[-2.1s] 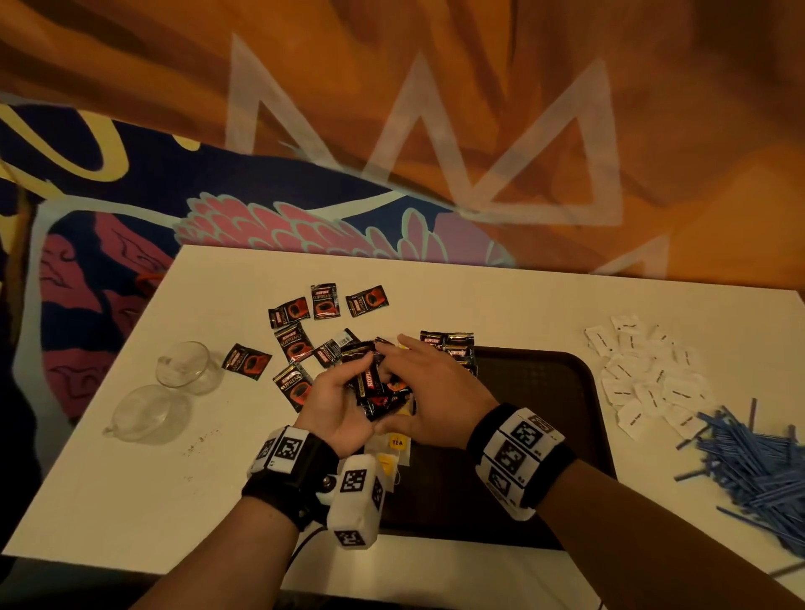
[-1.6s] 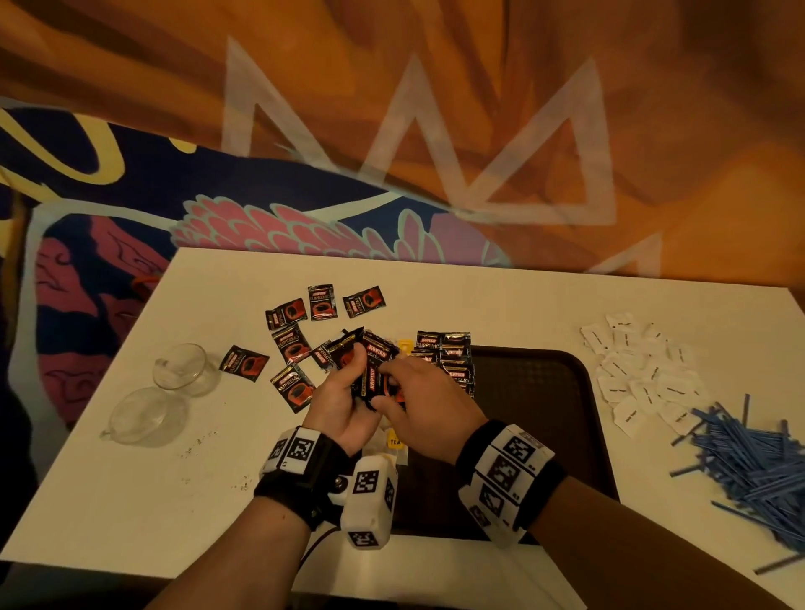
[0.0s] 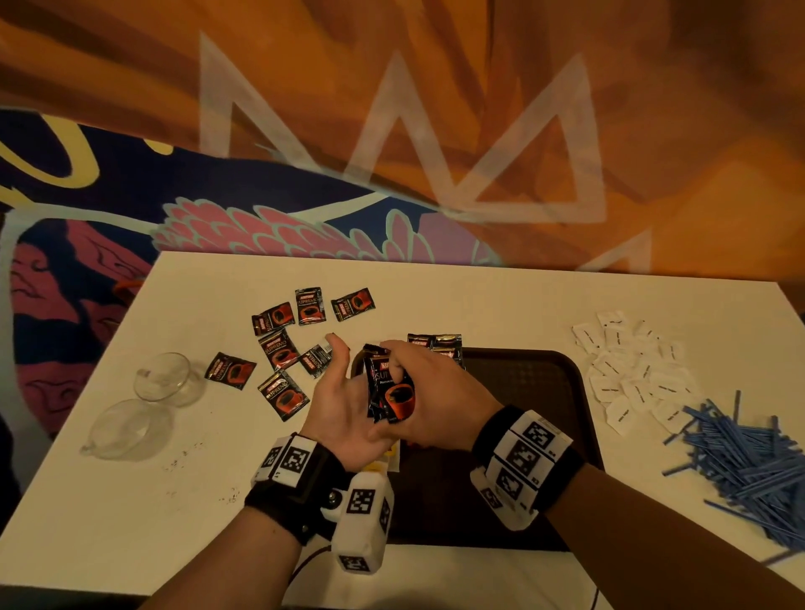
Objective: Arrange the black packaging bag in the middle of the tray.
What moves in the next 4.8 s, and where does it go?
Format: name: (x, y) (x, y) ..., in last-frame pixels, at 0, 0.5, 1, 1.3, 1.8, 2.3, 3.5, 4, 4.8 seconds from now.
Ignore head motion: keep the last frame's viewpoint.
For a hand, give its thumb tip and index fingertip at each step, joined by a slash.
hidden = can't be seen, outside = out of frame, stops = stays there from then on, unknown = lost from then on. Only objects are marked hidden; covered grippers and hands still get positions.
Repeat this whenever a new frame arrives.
stack of black coffee sachets: (389, 385) (399, 393) (383, 393) (368, 407) (340, 441) (346, 445) (339, 460) (348, 462) (421, 451)
black coffee sachet: hidden hidden (398, 407) (436, 415) (449, 428) stops
left hand: (340, 331)/(414, 355) (386, 340)/(426, 363) (402, 366)/(401, 372) (390, 367)/(384, 392) (358, 413)/(362, 422) (355, 425)/(358, 427) (353, 424)/(363, 443) (360, 434)/(361, 445) (398, 451)/(404, 433)
right hand: (368, 438)/(395, 381) (381, 435)/(398, 388) (406, 402)/(412, 396) (445, 415)/(451, 410) (461, 429)/(464, 429) (458, 424)/(464, 429) (429, 449)/(432, 449) (430, 442)/(439, 450) (450, 435)/(447, 432)

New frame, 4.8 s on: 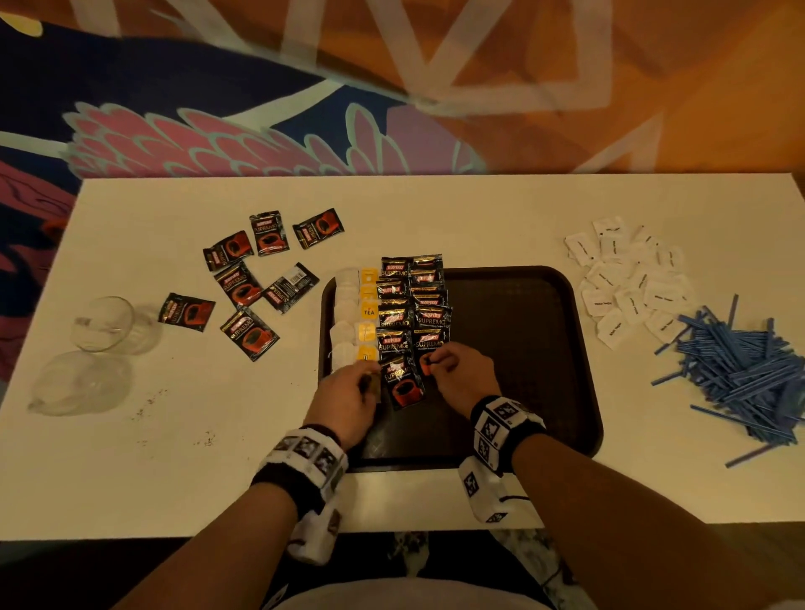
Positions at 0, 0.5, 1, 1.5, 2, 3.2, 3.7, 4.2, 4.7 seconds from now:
stack of black coffee sachets: (401, 382) (401, 371) (400, 365) (401, 349) (408, 348) (408, 390) stops
black coffee sachet: (431, 351) (431, 353) (434, 352) (430, 352) (437, 346) (436, 369) (435, 367) stops
left hand: (376, 384)/(382, 365) (399, 411)/(413, 375) (387, 357)/(396, 334) (401, 323)/(400, 331) (425, 350)/(426, 352) (402, 382)/(395, 381) (399, 403)/(400, 370) stops
right hand: (433, 363)/(429, 360) (437, 380)/(430, 352) (430, 372)/(433, 352) (420, 365)/(423, 358) (422, 362)/(434, 338) (442, 366)/(453, 365) (442, 364)/(456, 350) (427, 360)/(445, 319) (433, 358)/(452, 314)

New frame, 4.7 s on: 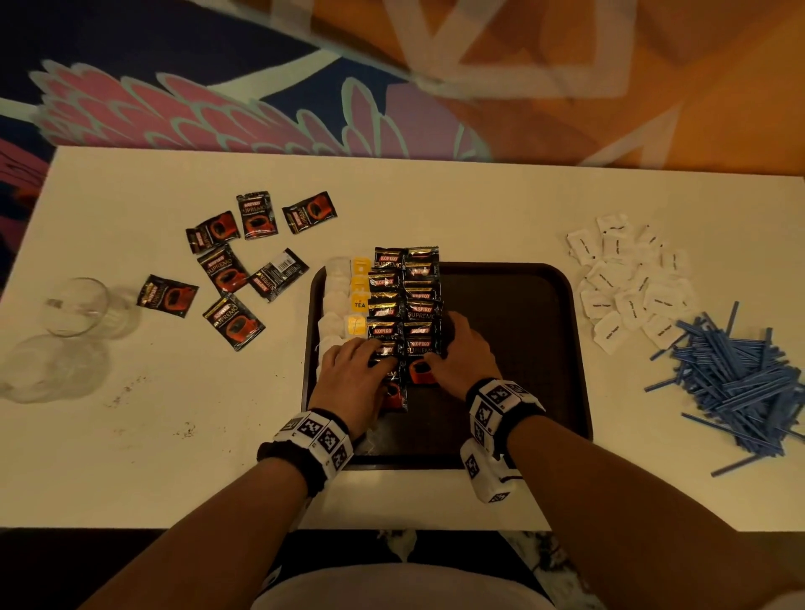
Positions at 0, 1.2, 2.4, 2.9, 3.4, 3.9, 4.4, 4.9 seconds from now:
black coffee sachet: (167, 296) (173, 314) (177, 323) (212, 305) (284, 369) (367, 385) (362, 400) (327, 416)
black coffee sachet: (234, 322) (234, 322) (223, 332) (244, 330) (308, 380) (378, 393) (403, 394) (424, 384)
black coffee sachet: (278, 273) (264, 281) (216, 292) (244, 298) (299, 348) (364, 351) (356, 366) (322, 386)
black coffee sachet: (223, 269) (223, 269) (198, 294) (231, 289) (285, 332) (349, 339) (348, 354) (310, 371)
left hand: (381, 400)/(389, 368) (233, 340)/(204, 307) (230, 335)/(209, 330) (246, 306)/(215, 279) (315, 322)/(337, 330) (392, 337)/(387, 341) (382, 336)/(373, 355) (345, 352)/(339, 379)
right hand: (424, 355)/(446, 310) (280, 291)/(257, 255) (213, 300)/(218, 296) (236, 300)/(222, 302) (316, 330)/(341, 321) (386, 374)/(399, 354) (419, 394)/(419, 382) (436, 385)/(442, 377)

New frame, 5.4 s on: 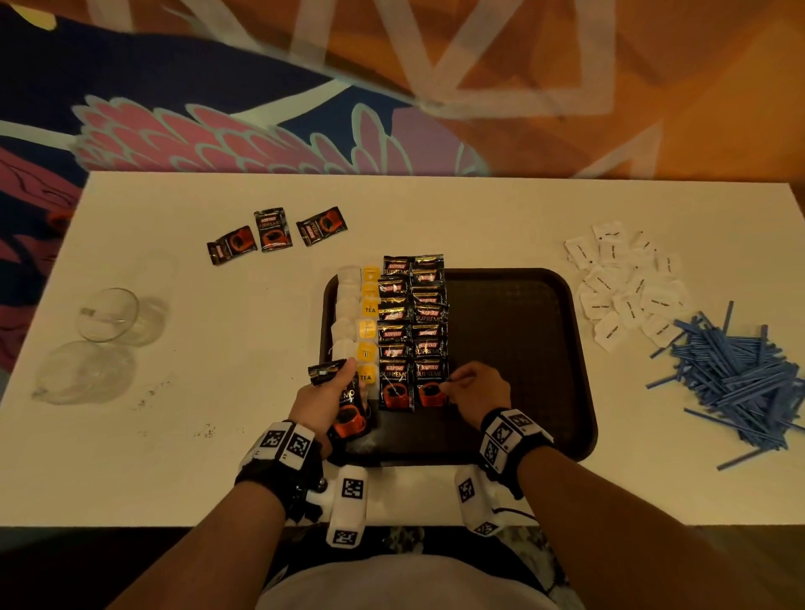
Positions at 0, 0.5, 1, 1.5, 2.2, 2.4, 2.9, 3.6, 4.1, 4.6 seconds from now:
black coffee sachet: (347, 413) (387, 395) (398, 409) (395, 403) hidden hidden hidden hidden hidden hidden
black coffee sachet: (340, 387) (367, 374) (342, 399) (318, 424) (360, 407) (374, 406) (415, 396) (435, 399) stops
black coffee sachet: (328, 375) (354, 361) (327, 378) (299, 399) (331, 382) (341, 379) (386, 386) (375, 421) (398, 416) (401, 404)
left hand: (357, 356)/(354, 385) (391, 354)/(385, 368) (353, 359)/(349, 382) (327, 385)/(329, 401) (358, 376)/(358, 389) (371, 374)/(363, 384) (415, 382)/(412, 382) (383, 409)/(375, 410) (404, 408)/(377, 383) (403, 405)/(388, 376)
right hand: (443, 383)/(451, 377) (383, 397)/(396, 382) (406, 404)/(414, 396) (400, 401)/(414, 401) (360, 417)/(371, 408) (372, 415)/(376, 416) (410, 409)/(419, 407) (445, 397)/(451, 398) (440, 397)/(458, 390) (429, 392)/(449, 363)

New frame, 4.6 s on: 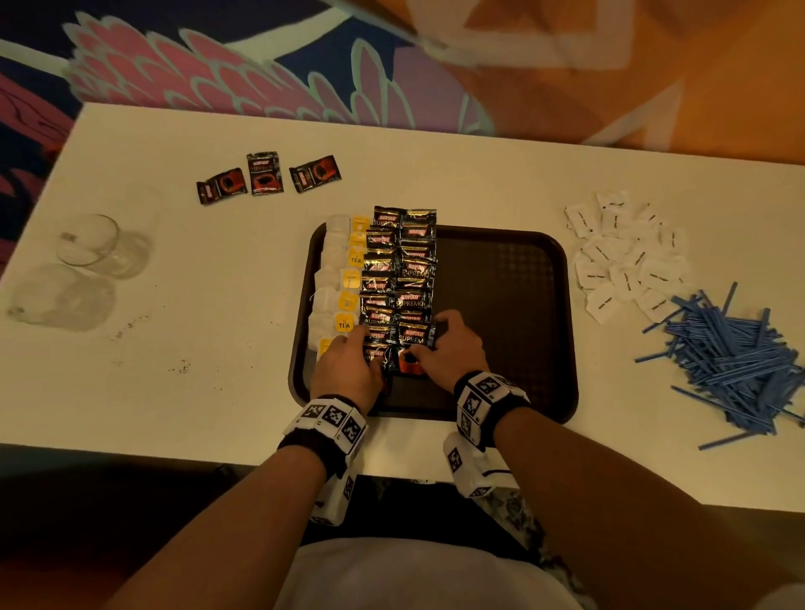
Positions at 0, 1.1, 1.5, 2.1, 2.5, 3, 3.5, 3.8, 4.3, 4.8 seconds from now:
black coffee sachet: (220, 186) (220, 186) (227, 189) (278, 193) (274, 184) (349, 218) (387, 305) (382, 310) (338, 361) (339, 385)
black coffee sachet: (264, 174) (264, 174) (264, 174) (269, 167) (272, 200) (344, 210) (384, 293) (375, 300) (334, 344) (323, 361)
black coffee sachet: (314, 174) (314, 174) (305, 174) (314, 189) (333, 173) (365, 209) (419, 276) (420, 315) (422, 364) (411, 364)
left hand: (379, 355)/(367, 326) (239, 216)/(237, 206) (217, 198)/(210, 181) (264, 188)/(268, 143) (256, 186)/(259, 175) (349, 220)/(342, 194) (403, 274)/(420, 271) (409, 309)/(407, 305) (347, 340)/(364, 345) (347, 368)/(345, 360)
right hand: (408, 346)/(432, 319) (337, 223)/(333, 229) (301, 174)/(309, 172) (305, 181)/(319, 171) (329, 165)/(335, 165) (339, 149)/(343, 203) (396, 276)/(405, 280) (415, 312)/(417, 307) (432, 372)/(435, 371) (417, 371)/(429, 372)

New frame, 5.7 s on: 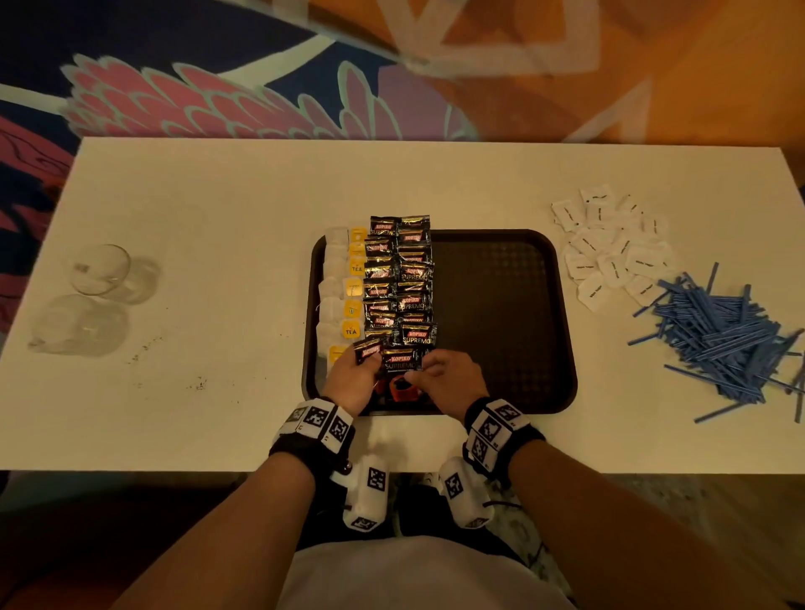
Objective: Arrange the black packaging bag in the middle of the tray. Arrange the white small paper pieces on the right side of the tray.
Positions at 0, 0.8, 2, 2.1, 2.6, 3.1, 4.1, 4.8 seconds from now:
black coffee sachet: (402, 374) (416, 375) (416, 378) (416, 378) (417, 381) (417, 381) (417, 381) hidden
black coffee sachet: (369, 356) (378, 375) (381, 378) (381, 378) (381, 378) (381, 378) hidden hidden
left hand: (379, 351)/(384, 345) (385, 372)/(361, 359) (365, 335)/(357, 314) (367, 336)/(359, 315) (366, 318)/(365, 297) (340, 295)/(343, 281) (503, 297)/(494, 290) (599, 288)/(610, 267)
right hand: (407, 371)/(416, 370) (417, 375)/(441, 363) (413, 375)/(429, 338) (403, 377)/(421, 342) (414, 344)/(429, 307) (419, 312)/(440, 273) (552, 362)/(549, 368) (649, 347)/(641, 355)

